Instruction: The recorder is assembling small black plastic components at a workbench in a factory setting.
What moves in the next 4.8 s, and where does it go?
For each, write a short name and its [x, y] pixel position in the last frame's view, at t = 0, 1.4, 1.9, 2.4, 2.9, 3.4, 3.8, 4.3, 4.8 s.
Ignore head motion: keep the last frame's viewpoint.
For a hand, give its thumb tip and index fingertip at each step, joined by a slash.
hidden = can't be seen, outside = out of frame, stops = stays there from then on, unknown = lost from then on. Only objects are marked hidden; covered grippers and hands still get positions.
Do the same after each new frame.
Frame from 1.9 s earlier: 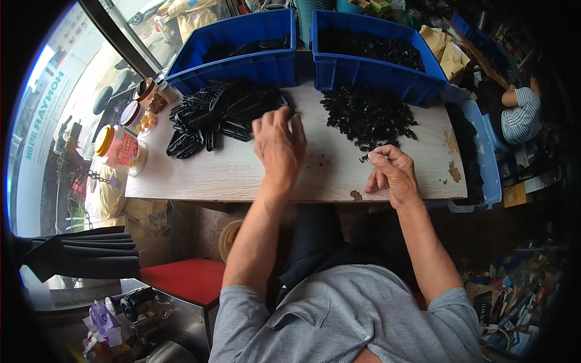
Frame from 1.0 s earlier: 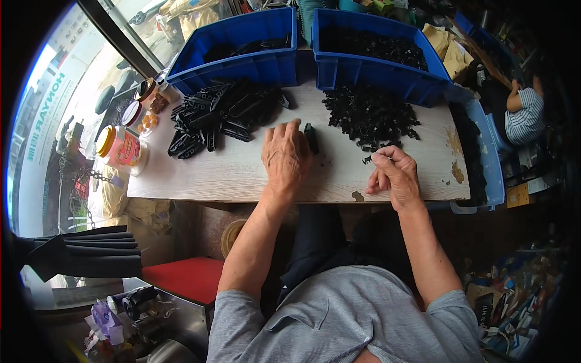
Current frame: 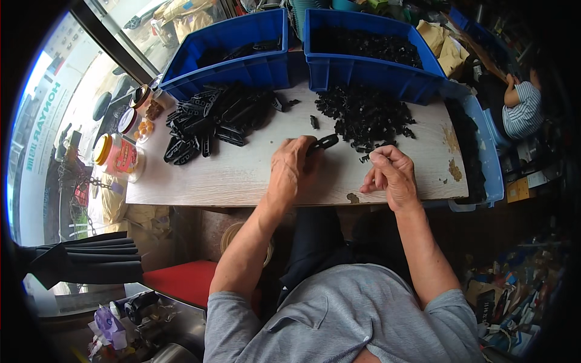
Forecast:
long black plastic housing: [322, 143] [354, 167] [365, 164] hidden hidden hidden hidden hidden hidden
small black plastic clip with spring: [314, 122] [314, 122] [314, 122] [330, 136] [346, 151] [353, 162] [359, 162] stops
left hand: [318, 152]/[314, 143] [349, 160]/[350, 163] [331, 144]/[332, 138] [308, 131]/[309, 126] [337, 150]/[337, 149] [334, 136]/[332, 128] [322, 131]/[324, 117] [264, 129]/[261, 111] [280, 129]/[278, 115]
right hand: [374, 154]/[371, 157] [363, 155]/[366, 168] [380, 156]/[384, 171] [471, 138]/[462, 145] [369, 152]/[366, 151] [362, 157]/[362, 160] [369, 156]/[368, 161] stops

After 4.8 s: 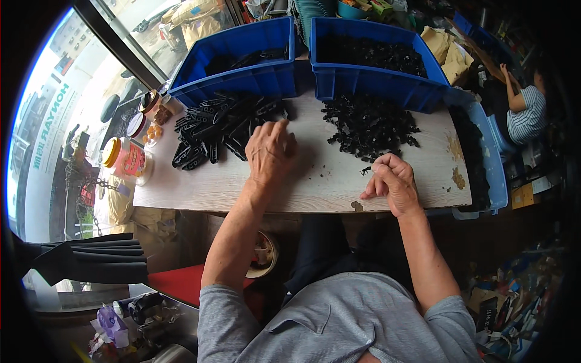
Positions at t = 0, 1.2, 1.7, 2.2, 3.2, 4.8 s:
long black plastic housing: hidden [274, 151] [296, 157] [323, 182] [353, 174] [357, 176]
left hand: [287, 137]/[286, 124] [272, 153]/[267, 145] [297, 166]/[294, 155] [321, 184]/[318, 168] [363, 175]/[361, 172] [352, 165]/[354, 170]

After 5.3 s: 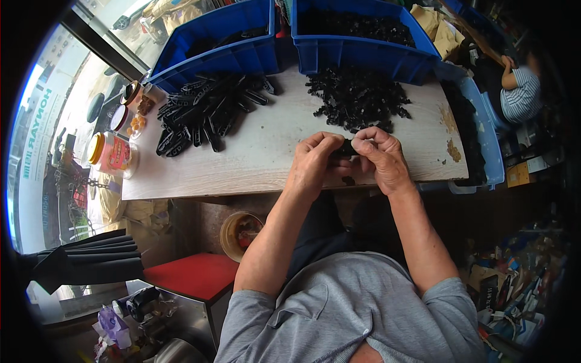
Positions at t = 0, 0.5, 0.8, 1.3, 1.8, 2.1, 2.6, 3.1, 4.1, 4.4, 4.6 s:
left hand: [337, 135]/[342, 141] [337, 132]/[343, 138] [339, 133]/[343, 138] [341, 136]/[345, 141] [335, 138]/[338, 142] [334, 143]/[336, 143] [326, 140]/[335, 140] [331, 144]/[336, 144] [315, 121]/[313, 116] [319, 121]/[319, 121] [326, 126]/[325, 127]
right hand: [357, 142]/[357, 142] [357, 140]/[357, 139] [358, 141]/[357, 139] [359, 140]/[359, 140] [352, 135]/[354, 148] [349, 140]/[357, 157] [353, 134]/[359, 153] [356, 139]/[359, 154] [419, 123]/[414, 128] [381, 128]/[378, 131] [361, 130]/[358, 131]

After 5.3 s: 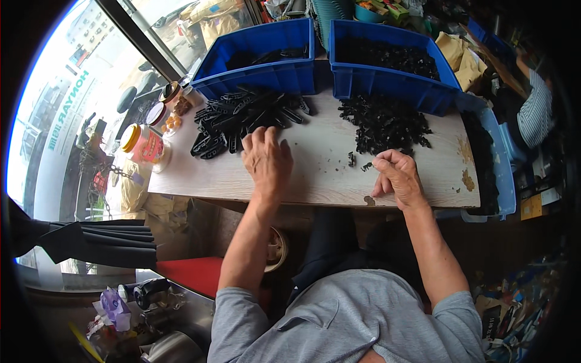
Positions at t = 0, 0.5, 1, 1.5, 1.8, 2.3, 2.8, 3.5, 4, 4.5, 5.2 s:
long black plastic housing: hidden [286, 141] [299, 155] [360, 170] [360, 170] [359, 177] [405, 157] hidden hidden hidden hidden
small black plastic clip with spring: [351, 159] [351, 159] [351, 159] [351, 159] [351, 159] [351, 159] [348, 161] [358, 160] [360, 170] [363, 171] [366, 164]
long black plastic housing: hidden [235, 155] [235, 155] [235, 155] [235, 155] [235, 155] [235, 155] [235, 155] [235, 155] [232, 154] [274, 170]
left hand: [281, 143]/[274, 129] [284, 148]/[278, 137] [301, 160]/[295, 155] [367, 175]/[364, 166] [364, 169]/[363, 165] [351, 170]/[354, 170] [351, 163]/[348, 153] [353, 160]/[352, 161] [354, 166]/[352, 167] [237, 158]/[228, 148] [282, 171]/[275, 163]
right hand: [377, 161]/[376, 164] [378, 161]/[376, 163] [381, 157]/[378, 161] [376, 161]/[375, 162] [375, 161]/[373, 162] [362, 167]/[370, 183] [420, 152]/[417, 169] [381, 159]/[378, 158] [363, 166]/[364, 166] [372, 164]/[373, 168] [376, 160]/[375, 162]

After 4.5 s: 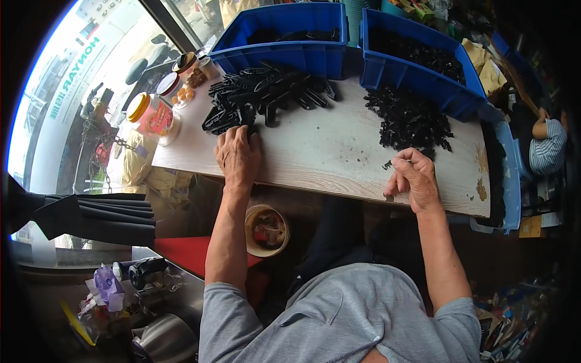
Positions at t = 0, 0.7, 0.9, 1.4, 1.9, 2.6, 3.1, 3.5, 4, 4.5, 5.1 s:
long black plastic housing: [249, 132] [294, 153] [338, 160] [373, 167] [379, 170] [391, 170] hidden hidden hidden hidden hidden
small black plastic clip with spring: hidden hidden hidden hidden hidden hidden hidden hidden [387, 145] [392, 158] [393, 164]
left hand: [253, 136]/[244, 125] [302, 155]/[295, 145] [346, 167]/[339, 156] [387, 169]/[382, 164] [376, 162]/[377, 163] [372, 158]/[375, 156] [376, 145]/[382, 137] [374, 149]/[377, 142] [376, 146]/[379, 141] [389, 156]/[387, 156] [357, 150]/[351, 137]
right hand: [396, 159]/[396, 163] [400, 156]/[398, 158] [399, 155]/[395, 154] [391, 160]/[390, 159] [386, 160]/[385, 161] [405, 161]/[407, 177] [496, 164]/[487, 170] [446, 158]/[442, 165] [409, 152]/[406, 151] [400, 154]/[397, 154] [402, 162]/[401, 163]

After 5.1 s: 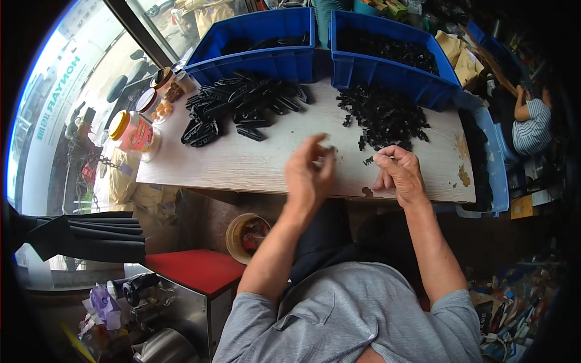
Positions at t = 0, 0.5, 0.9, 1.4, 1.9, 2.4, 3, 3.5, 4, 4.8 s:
long black plastic housing: [251, 133] [243, 143] [237, 139] [240, 137] [298, 153] [359, 163] [361, 163] [371, 163] hidden hidden
small black plastic clip with spring: [347, 121] [347, 121] [347, 121] [347, 121] [347, 121] [347, 121] [347, 121] [347, 121] [351, 134] [358, 156]
left hand: [331, 150]/[324, 138] [247, 150]/[242, 143] [236, 150]/[232, 137] [244, 140]/[232, 138] [298, 159]/[293, 148] [365, 167]/[364, 157] [352, 157]/[353, 161] [355, 145]/[352, 145] [341, 122]/[339, 118] [352, 154]/[349, 153]
right hand: [377, 158]/[377, 158] [380, 154]/[380, 160] [384, 154]/[383, 158] [384, 154]/[383, 158] [383, 150]/[380, 152] [376, 156]/[374, 156] [369, 155]/[373, 169] [383, 156]/[389, 172] [477, 144]/[465, 149] [365, 154]/[364, 155]

